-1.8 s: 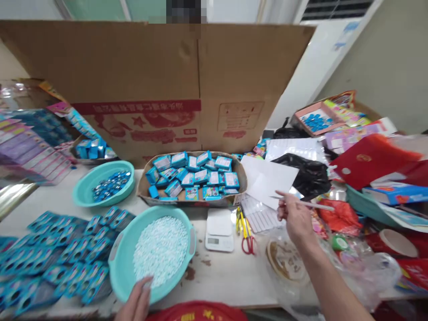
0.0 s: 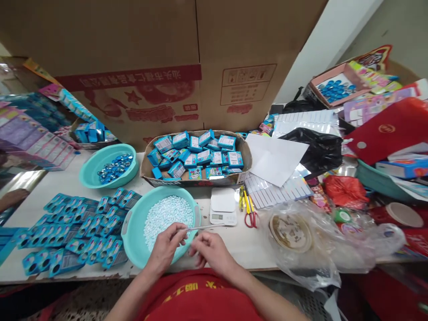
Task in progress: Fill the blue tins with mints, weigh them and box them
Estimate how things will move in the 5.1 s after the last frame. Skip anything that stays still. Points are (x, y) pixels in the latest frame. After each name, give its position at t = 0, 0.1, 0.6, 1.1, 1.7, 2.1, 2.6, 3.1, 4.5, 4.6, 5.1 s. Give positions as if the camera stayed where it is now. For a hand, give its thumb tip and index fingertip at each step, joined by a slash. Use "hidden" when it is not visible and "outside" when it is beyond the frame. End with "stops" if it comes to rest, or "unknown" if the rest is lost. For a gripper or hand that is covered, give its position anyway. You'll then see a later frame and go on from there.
thin white pen: (203, 227) (199, 230) (220, 232) (243, 204) hidden hidden hidden hidden hidden hidden hidden
blue mint tin: hidden hidden hidden hidden hidden hidden hidden hidden (210, 160) (209, 172) (189, 225)
left hand: (186, 229)/(188, 231) (185, 231)/(186, 233) (199, 227)/(198, 215) (191, 226)/(193, 222) (221, 194)/(219, 188) (217, 202)/(215, 198) (162, 229)/(155, 221) (169, 220)/(164, 213) (167, 236)/(170, 231) (166, 236)/(168, 230) (179, 232)/(174, 226)
right hand: (192, 240)/(192, 245) (199, 245)/(198, 241) (222, 236)/(220, 237) (242, 212)/(243, 209) (236, 228)/(236, 226) (232, 235)/(234, 232) (235, 249)/(237, 245) (199, 232)/(202, 225) (205, 171)/(213, 150) (203, 181)/(212, 160) (194, 215)/(182, 218)

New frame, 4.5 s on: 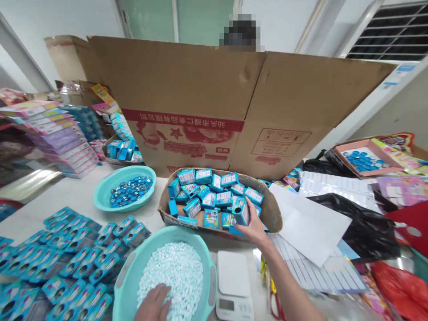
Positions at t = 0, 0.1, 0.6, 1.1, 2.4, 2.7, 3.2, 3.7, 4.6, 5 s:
blue mint tin: (241, 211) (242, 229) (207, 304) (194, 308) (180, 299) (182, 294) (178, 292) (187, 299) (192, 290) (176, 301)
left hand: (166, 303)/(171, 292) (166, 302)/(170, 291) (184, 301)/(178, 286) (180, 314)/(178, 311) (171, 260)/(169, 270) (171, 260)/(169, 271) (170, 255)/(169, 265) (156, 262)/(157, 270) (165, 314)/(165, 315) (161, 271)/(162, 272)
right hand: (235, 224)/(244, 200) (236, 241)/(245, 213) (219, 288)/(197, 284) (201, 293)/(199, 285) (176, 303)/(181, 288) (174, 304)/(179, 287) (174, 299)/(180, 281) (181, 305)/(189, 284) (186, 291)/(194, 279) (173, 305)/(178, 292)

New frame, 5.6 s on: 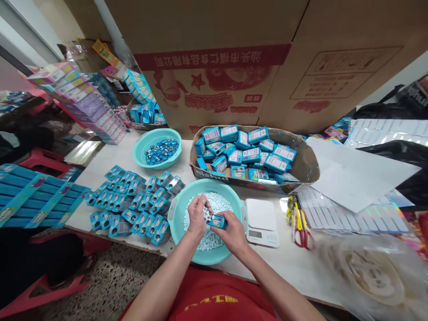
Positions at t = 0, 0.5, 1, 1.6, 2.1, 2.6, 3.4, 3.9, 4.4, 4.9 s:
blue mint tin: (217, 222) (216, 220) (217, 218) (253, 209) (266, 206) (262, 208) stops
blue mint tin: hidden hidden hidden hidden (201, 144) (217, 192) (241, 242) outside outside (235, 258)
left hand: (203, 193)/(204, 202) (204, 193)/(205, 203) (202, 192)/(205, 201) (205, 192)/(205, 188) (205, 158)/(201, 150) (214, 198)/(211, 190) (222, 239)/(217, 224) unknown
right hand: (212, 225)/(214, 215) (212, 224)/(215, 215) (211, 222)/(215, 213) (250, 213)/(254, 206) (263, 208)/(272, 203) (312, 224)/(341, 219) (244, 241)/(243, 234) outside outside (243, 246)/(238, 243)

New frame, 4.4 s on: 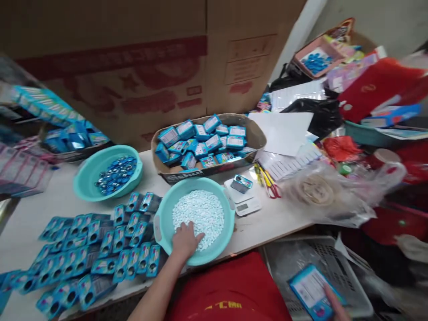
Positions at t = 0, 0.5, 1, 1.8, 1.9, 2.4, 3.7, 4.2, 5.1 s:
blue mint tin: (314, 292) (233, 240) (231, 239) (217, 218) (213, 218) (203, 222) (205, 220) (216, 214) (207, 223)
left hand: (201, 231)/(191, 222) (214, 231)/(204, 220) (219, 236)/(218, 232) (188, 208)/(191, 213) (187, 205)/(189, 210) (183, 199)/(187, 203) (187, 200)/(192, 201) (213, 234)/(197, 224) (188, 204)/(190, 208)
right hand: (304, 273)/(298, 267) (239, 224)/(234, 225) (239, 223)/(232, 224) (216, 222)/(220, 211) (211, 222)/(215, 211) (201, 225)/(203, 216) (202, 225)/(203, 215) (216, 217)/(219, 208) (205, 225)/(206, 217)

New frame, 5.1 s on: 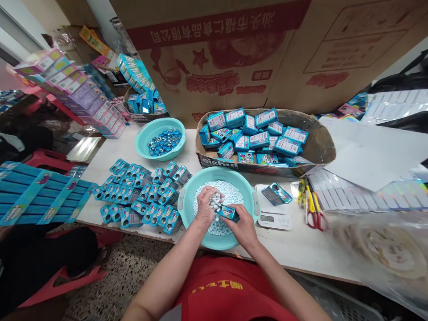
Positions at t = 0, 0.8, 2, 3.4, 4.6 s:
blue mint tin: (276, 193) (276, 193) (276, 193) (266, 197) (276, 204)
blue mint tin: (227, 213) (229, 209) (278, 253) (274, 235) (274, 235)
left hand: (216, 189)/(216, 193) (218, 181)/(219, 187) (214, 211)/(215, 206) (212, 194)/(211, 200) (217, 209)/(216, 203)
right hand: (224, 215)/(227, 207) (226, 212)/(229, 204) (278, 260)/(282, 250) (265, 200)/(269, 192) (273, 206)/(279, 199)

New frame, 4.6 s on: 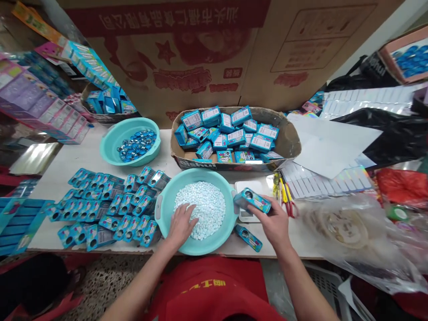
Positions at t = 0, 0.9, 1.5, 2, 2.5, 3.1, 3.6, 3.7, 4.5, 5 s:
blue mint tin: (252, 202) (256, 192) (256, 192) (258, 193) (233, 204) (212, 213) (208, 211) (208, 210) (259, 193) (255, 191)
left hand: (197, 214)/(196, 207) (198, 226)/(197, 222) (200, 227)/(200, 219) (202, 229)/(202, 229) (196, 191)/(198, 198) (189, 183)/(197, 198) (189, 182)/(195, 197) (189, 182)/(195, 197) (199, 222)/(198, 215) (202, 233)/(204, 231)
right hand: (248, 205)/(255, 197) (272, 219)/(274, 216) (268, 214)/(270, 212) (258, 197)/(267, 189) (231, 209)/(235, 199) (210, 216)/(211, 206) (207, 216)/(209, 206) (208, 215)/(209, 205) (257, 194)/(262, 189) (274, 207)/(277, 204)

